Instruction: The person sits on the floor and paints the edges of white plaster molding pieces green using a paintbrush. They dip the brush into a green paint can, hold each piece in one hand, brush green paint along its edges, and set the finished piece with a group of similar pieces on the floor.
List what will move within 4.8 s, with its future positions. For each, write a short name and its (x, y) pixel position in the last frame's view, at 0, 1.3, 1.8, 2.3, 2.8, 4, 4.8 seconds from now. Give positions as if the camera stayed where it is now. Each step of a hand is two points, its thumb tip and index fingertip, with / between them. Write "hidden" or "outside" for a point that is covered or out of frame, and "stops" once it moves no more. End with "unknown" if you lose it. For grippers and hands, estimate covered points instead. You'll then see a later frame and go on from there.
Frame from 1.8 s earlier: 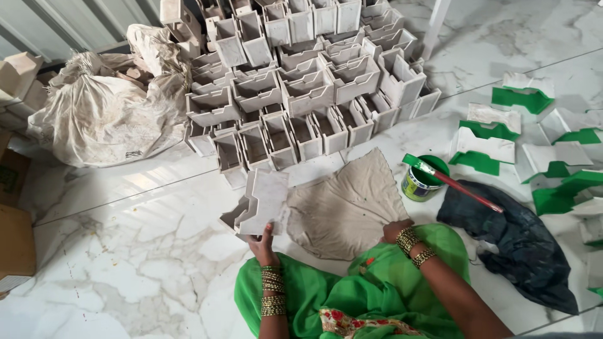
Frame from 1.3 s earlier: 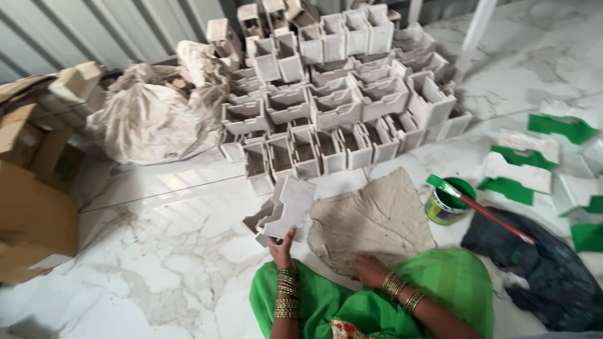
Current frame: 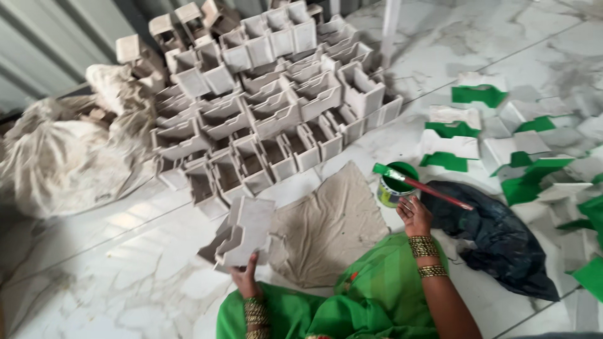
white plaster molding piece: (245, 232) (246, 234) (250, 233) (251, 232) (251, 230) (252, 230) (271, 224)
red-handled paintbrush: (421, 186) (419, 176) (413, 175) (458, 191) (450, 200) (453, 201) (455, 202)
left hand: (254, 248)/(236, 245) (255, 252)/(236, 246) (259, 253)/(240, 247) (259, 252)/(240, 246) (260, 249)/(240, 243) (261, 250)/(238, 243) (284, 245)/(248, 241)
right hand: (412, 182)/(407, 180) (400, 170)/(404, 168) (394, 170)/(398, 164) (437, 183)/(447, 172) (434, 188)/(444, 179) (453, 186)/(457, 183) (452, 186)/(458, 181)

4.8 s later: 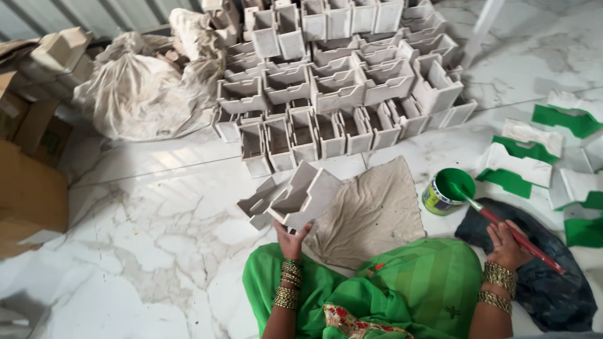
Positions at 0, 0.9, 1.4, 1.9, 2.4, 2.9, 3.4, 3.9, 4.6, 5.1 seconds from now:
white plaster molding piece: (304, 197) (342, 214) stops
red-handled paintbrush: (504, 226) (390, 249) (380, 249) (381, 251) (378, 250) (378, 252) (372, 250) (370, 246) (384, 240) (383, 238)
left hand: (312, 219)/(279, 207) (343, 236)/(312, 209) (343, 241)/(316, 212) (343, 240)/(316, 211) (344, 240)/(316, 211) (344, 240)/(318, 210) (343, 240)/(316, 210) stops
right hand: (505, 210)/(514, 206) (384, 252)/(386, 242) (373, 252)/(375, 241) (374, 253)/(376, 244) (371, 252)/(372, 243) (370, 253)/(370, 244) (367, 253)/(366, 244) (365, 248)/(364, 240) (374, 242)/(377, 231) (374, 240)/(377, 228)

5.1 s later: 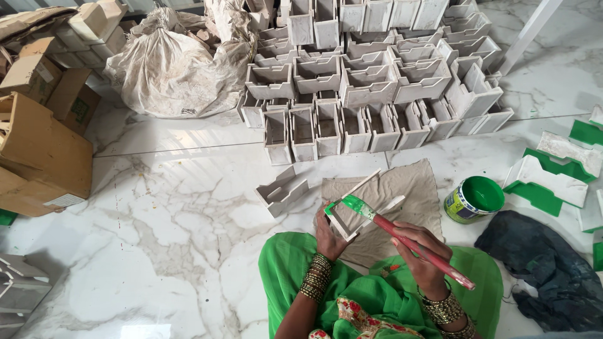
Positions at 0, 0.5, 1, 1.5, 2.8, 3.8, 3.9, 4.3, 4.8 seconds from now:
red-handled paintbrush: (403, 239) (396, 239) (430, 231) (416, 222) (401, 234) (380, 235) (381, 236) (377, 236) (371, 234)
right hand: (393, 240)/(398, 228) (387, 239)/(391, 230) (425, 229)/(430, 221) (408, 225)/(415, 213) (387, 232)/(397, 223) (375, 234)/(378, 225) (374, 236)/(377, 227) (371, 235)/(375, 227) (366, 235)/(367, 225)

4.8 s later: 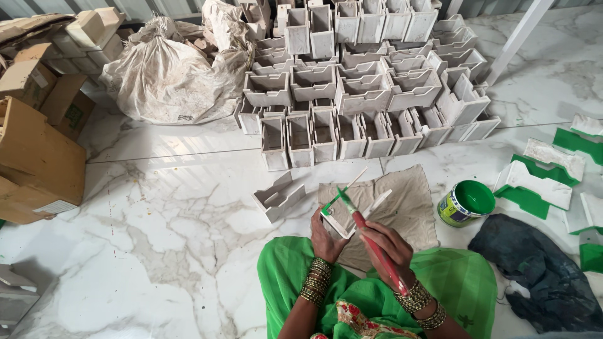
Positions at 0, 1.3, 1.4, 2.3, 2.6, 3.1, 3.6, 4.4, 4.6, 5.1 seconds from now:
red-handled paintbrush: (369, 236) (403, 232) (400, 230) (399, 233) (412, 228) (413, 229) (406, 225) (406, 222) (419, 216) (407, 234)
right hand: (364, 237)/(365, 228) (392, 229)/(403, 220) (386, 227)/(398, 218) (385, 230)/(397, 220) (398, 224)/(411, 216) (398, 224)/(410, 214) (392, 222)/(404, 213) (395, 217)/(407, 208) (406, 213)/(416, 206) (401, 235)/(398, 230)

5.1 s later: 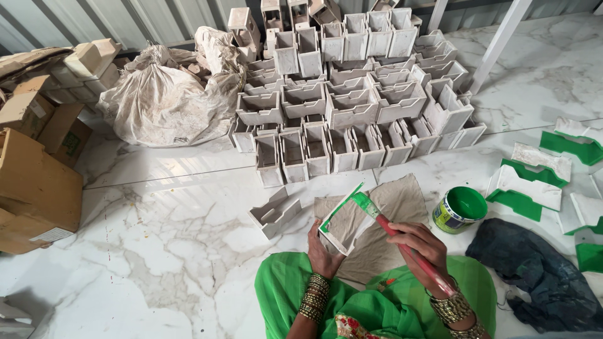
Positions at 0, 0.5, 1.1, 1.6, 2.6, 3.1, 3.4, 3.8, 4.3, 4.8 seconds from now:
red-handled paintbrush: (400, 240) (402, 238) (394, 237) (381, 250) (400, 255) (400, 269) (393, 263) (404, 268) (404, 270) (386, 259)
right hand: (395, 242)/(392, 237) (396, 237)/(393, 229) (392, 236)/(388, 229) (378, 249)/(373, 242) (387, 255)/(397, 245) (383, 265)/(393, 258) (377, 262)/(387, 254) (387, 266)/(396, 258) (386, 270)/(395, 261) (371, 262)/(378, 249)

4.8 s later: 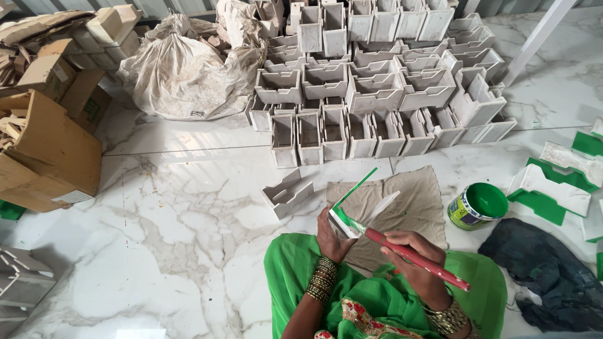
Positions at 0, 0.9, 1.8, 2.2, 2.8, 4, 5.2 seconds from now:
red-handled paintbrush: (399, 248) (421, 252) (407, 250) (442, 246) (412, 267) (410, 265) (417, 264)
right hand: (384, 250)/(392, 237) (402, 255)/(408, 244) (390, 254)/(397, 242) (428, 252)/(430, 238) (392, 261)/(406, 255) (393, 262)/(405, 253) (399, 260)/(411, 251)

